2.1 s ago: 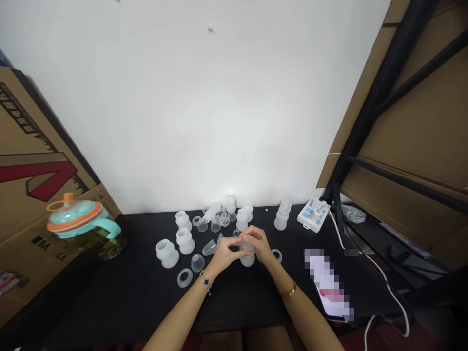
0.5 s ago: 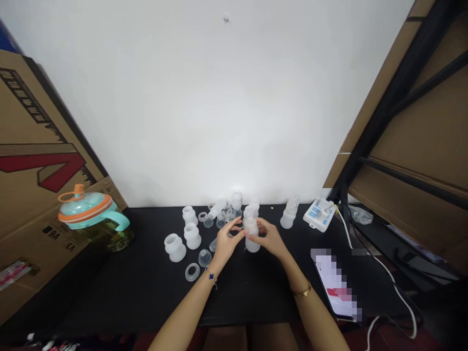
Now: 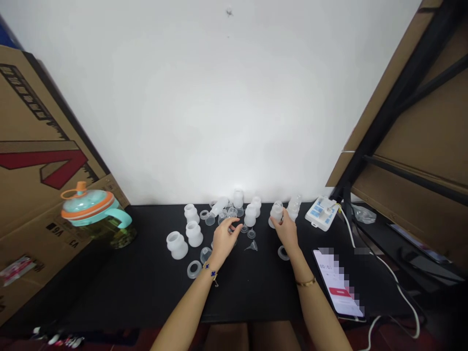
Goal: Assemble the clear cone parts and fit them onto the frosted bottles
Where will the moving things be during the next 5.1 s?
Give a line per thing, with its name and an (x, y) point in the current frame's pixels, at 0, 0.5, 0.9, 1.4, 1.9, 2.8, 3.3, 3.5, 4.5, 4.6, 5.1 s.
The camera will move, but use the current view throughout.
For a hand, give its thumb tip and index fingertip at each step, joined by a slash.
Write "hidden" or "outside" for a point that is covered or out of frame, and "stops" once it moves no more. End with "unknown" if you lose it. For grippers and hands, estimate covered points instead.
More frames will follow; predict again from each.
clear cone nipple: (252, 246) (252, 246) (252, 247) (250, 236) (249, 236) (248, 231) (249, 229) (250, 229) (248, 228) stops
translucent collar ring: hidden (231, 239) (231, 239) (237, 236) (237, 229) (241, 226) stops
left hand: (240, 224)/(240, 220) (227, 224)/(229, 219) (225, 235)/(238, 232) (235, 231)/(238, 232) (234, 225)/(234, 224) (243, 224)/(241, 221) (247, 227)/(245, 223) stops
right hand: (272, 216)/(279, 207) (269, 219)/(268, 212) (260, 245)/(250, 244) (255, 239)/(251, 240) (252, 236)/(249, 236) (251, 228)/(250, 229) (252, 226)/(255, 235) (252, 226)/(256, 237) (247, 230)/(249, 225) (247, 231)/(247, 225) (246, 230)/(248, 231)

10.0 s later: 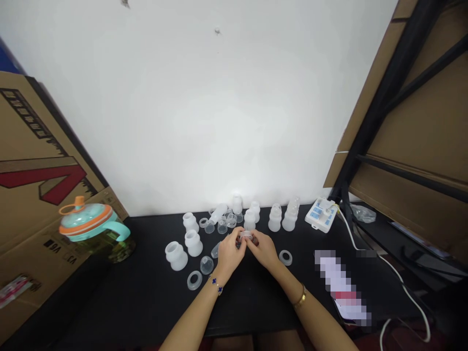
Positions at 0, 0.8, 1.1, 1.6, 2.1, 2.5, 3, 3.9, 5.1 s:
right hand: (247, 238)/(247, 241) (247, 238)/(249, 243) (247, 238)/(249, 243) (247, 237)/(250, 243) (247, 238)/(249, 242) (247, 235)/(247, 239) (249, 234)/(248, 229) stops

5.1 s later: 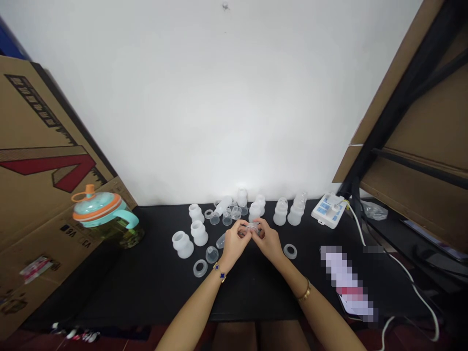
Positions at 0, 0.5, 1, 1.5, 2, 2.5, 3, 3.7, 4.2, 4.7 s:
right hand: (253, 231)/(252, 222) (252, 231)/(252, 223) (253, 229)/(252, 223) (252, 230)/(250, 228) (252, 230)/(250, 230) (252, 229)/(251, 232) (252, 229)/(251, 233) (252, 229)/(251, 232) (252, 230)/(250, 230) (252, 229)/(250, 227)

